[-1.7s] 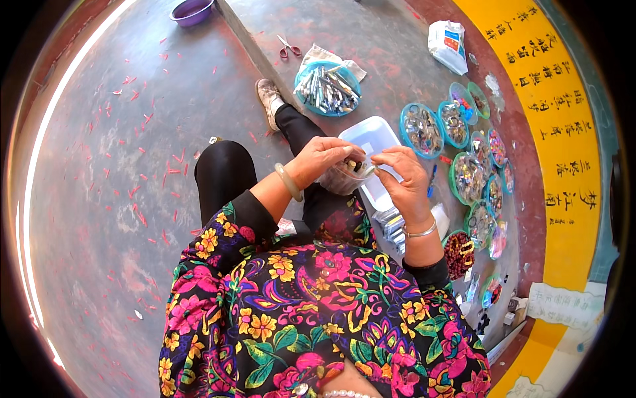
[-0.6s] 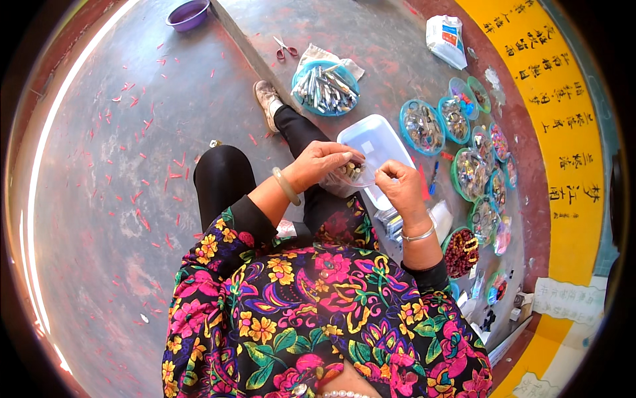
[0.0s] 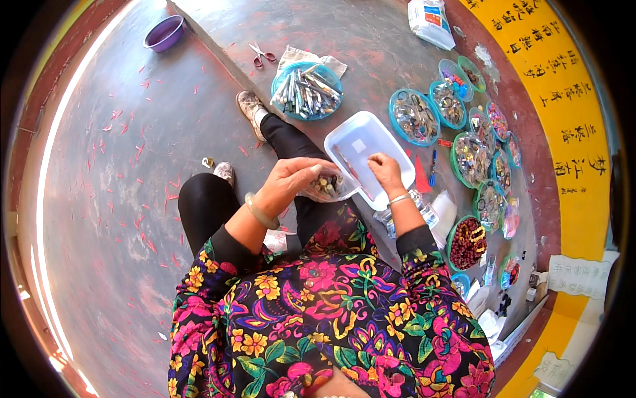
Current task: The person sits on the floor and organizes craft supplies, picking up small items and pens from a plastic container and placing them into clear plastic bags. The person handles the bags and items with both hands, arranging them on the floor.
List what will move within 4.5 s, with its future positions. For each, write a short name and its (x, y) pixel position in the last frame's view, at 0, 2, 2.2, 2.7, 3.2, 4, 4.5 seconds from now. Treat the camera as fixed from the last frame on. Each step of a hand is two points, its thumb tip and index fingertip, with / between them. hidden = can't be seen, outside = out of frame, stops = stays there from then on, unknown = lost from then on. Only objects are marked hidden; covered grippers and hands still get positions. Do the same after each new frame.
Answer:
pink and white pen: hidden (386, 166) (358, 175) (344, 179) hidden hidden hidden
pale pink slim pen: hidden hidden hidden hidden hidden (358, 185) (393, 159)
left hand: (317, 167)/(332, 169) (329, 164)/(342, 163) (329, 164)/(343, 163) (327, 163)/(341, 162) (322, 163)/(337, 164) (317, 164)/(332, 166) (325, 165)/(340, 167)
right hand: (368, 162)/(368, 162) (391, 167)/(415, 130) (369, 172)/(372, 147) (353, 180)/(350, 173) (385, 157)/(383, 152) (371, 192)/(372, 189) (417, 156)/(420, 152)

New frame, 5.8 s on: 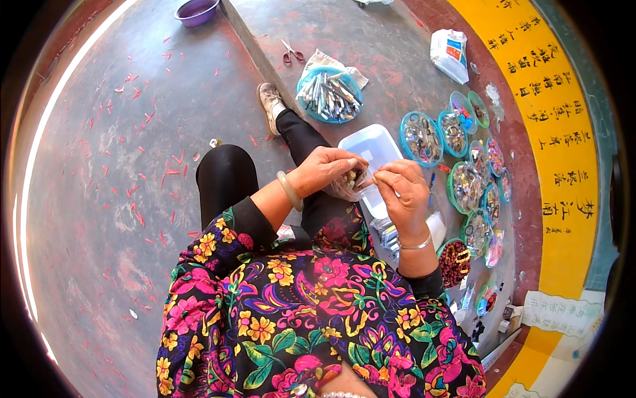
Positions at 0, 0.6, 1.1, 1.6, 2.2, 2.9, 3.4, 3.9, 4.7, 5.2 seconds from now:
white rectangular plastic tub: (377, 157) (377, 157) (377, 157) (377, 157) (377, 157) (381, 165) (396, 164) (401, 82) (383, 82) (383, 82)
left hand: (353, 162)/(363, 166) (351, 158)/(361, 163) (347, 154)/(358, 159) (345, 155)/(357, 163) (343, 152)/(354, 160) (341, 153)/(351, 160) (341, 153)/(351, 160) (345, 159)/(354, 167) (354, 162)/(363, 169) (351, 157)/(361, 165)
right hand: (377, 181)/(380, 174) (373, 183)/(382, 165) (374, 176)/(373, 175) (386, 156)/(380, 157) (381, 211)/(379, 214) (384, 207)/(381, 207) (405, 214)/(402, 212) (405, 112)/(402, 112) (350, 124)/(348, 123) (344, 133)/(344, 130)

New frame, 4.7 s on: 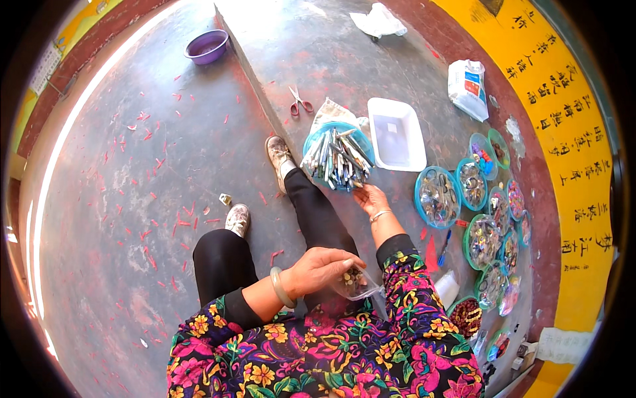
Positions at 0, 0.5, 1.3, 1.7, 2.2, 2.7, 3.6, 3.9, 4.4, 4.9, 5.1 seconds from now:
clear plastic bag of pens: (354, 282) (350, 278) (338, 275) (340, 278) (344, 278) (344, 277) (339, 274) (347, 282) stops
blue basket of pens: (337, 156) (344, 166) (385, 232) stops
cream pen: hidden hidden hidden hidden (396, 222) (406, 236) (367, 324) (424, 308) (360, 307) (354, 281) (352, 279)
left hand: (350, 263)/(362, 266) (348, 258)/(360, 261) (335, 254)/(348, 258) (338, 256)/(351, 259) (343, 258)/(355, 260) (342, 257)/(356, 261) (341, 252)/(355, 255) (348, 261)/(360, 264) stops
right hand: (362, 184)/(361, 182) (356, 194)/(356, 190) (402, 250)/(398, 248) (410, 264)/(407, 262) (402, 232)/(404, 229) (425, 246)/(426, 244) (377, 323)/(369, 317) (415, 311)/(450, 291) (370, 308)/(377, 309) (362, 291)/(356, 285) (363, 286)/(360, 280)

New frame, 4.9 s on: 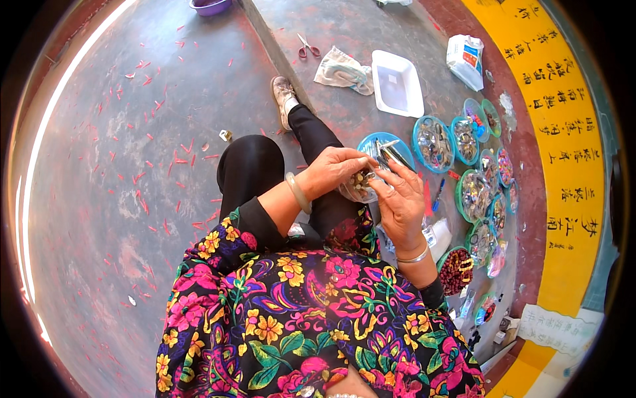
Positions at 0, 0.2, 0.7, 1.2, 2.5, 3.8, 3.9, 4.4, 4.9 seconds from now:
clear plastic bag of pens: (362, 184) (360, 184) (361, 183) (356, 181) (352, 172) (375, 184) (376, 185) (370, 183) (370, 186)
left hand: (364, 161)/(373, 166) (363, 160)/(374, 166) (362, 159)/(373, 165) (361, 156)/(372, 163) (352, 144)/(365, 151) (364, 195)/(371, 179) (364, 195)/(371, 177) (364, 195)/(370, 171) (362, 175)/(368, 168)
right hand: (380, 190)/(376, 180) (381, 185)/(379, 175) (383, 183)/(385, 178) (395, 184)/(398, 180) (342, 191)/(362, 155) (375, 196)/(376, 175) stops

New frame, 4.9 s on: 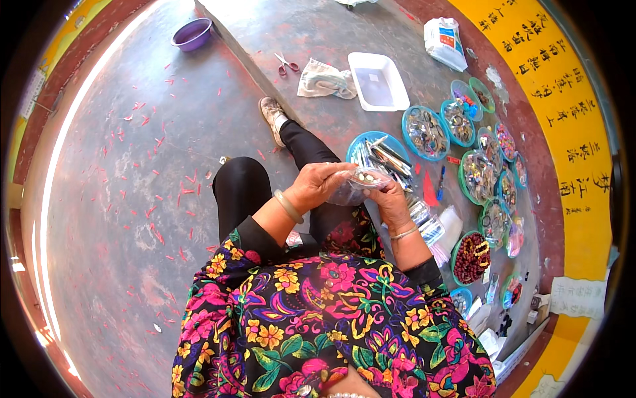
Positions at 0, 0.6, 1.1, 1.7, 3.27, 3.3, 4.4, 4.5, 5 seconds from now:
clear plastic bag of pens: (357, 184) (351, 182) (350, 180) (358, 188) (357, 188) (357, 188) (354, 189) (351, 189) (345, 192)
black pen with silver clip: hidden hidden hidden hidden (382, 158) (380, 158) (417, 165) (403, 167) (368, 171)
left hand: (345, 175)/(351, 167) (350, 190)/(357, 168) (349, 188)/(356, 166) (352, 199)/(361, 181) (346, 183)/(359, 179) (345, 183)/(359, 178) (346, 178)/(363, 171) (346, 177)/(363, 171) (344, 172)/(364, 172)
right hand: (365, 190)/(362, 174) (361, 188)/(358, 173) (361, 189)/(361, 174) (371, 191)/(373, 162) (391, 170)/(392, 164) (388, 169)/(389, 163) (429, 163)/(460, 140) (413, 166)/(444, 141) (371, 174)/(388, 148)

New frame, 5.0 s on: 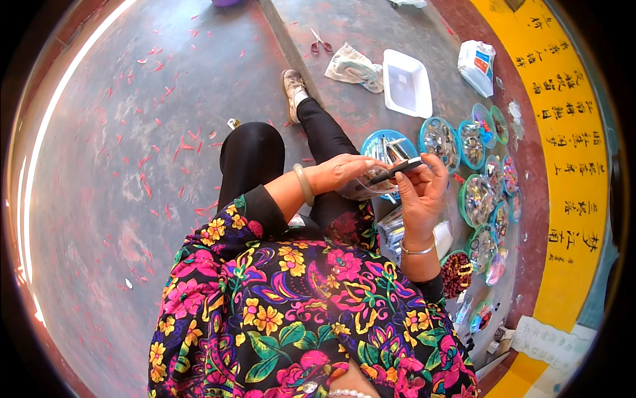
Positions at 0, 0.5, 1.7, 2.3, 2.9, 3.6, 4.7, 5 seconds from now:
clear plastic bag of pens: (362, 184) (360, 183) (361, 181) (368, 176) (374, 180) stops
black pen with silver clip: (396, 170) (376, 175) hidden hidden hidden hidden hidden hidden
dark thick pen: hidden hidden hidden hidden hidden hidden (400, 183) (385, 180)
left hand: (367, 164)/(384, 169) (366, 159)/(381, 165) (368, 159)/(382, 162) (363, 201)/(383, 158) (371, 173)/(380, 168) (372, 163)/(381, 166) (367, 199)/(385, 168) (367, 200)/(385, 167)
right hand: (397, 175)/(421, 153) (382, 180)/(387, 170) (365, 190)/(368, 176) (368, 194)/(371, 186) (414, 162)/(415, 159) (417, 166)/(421, 153) (403, 189)/(427, 171) (391, 187)/(401, 171)

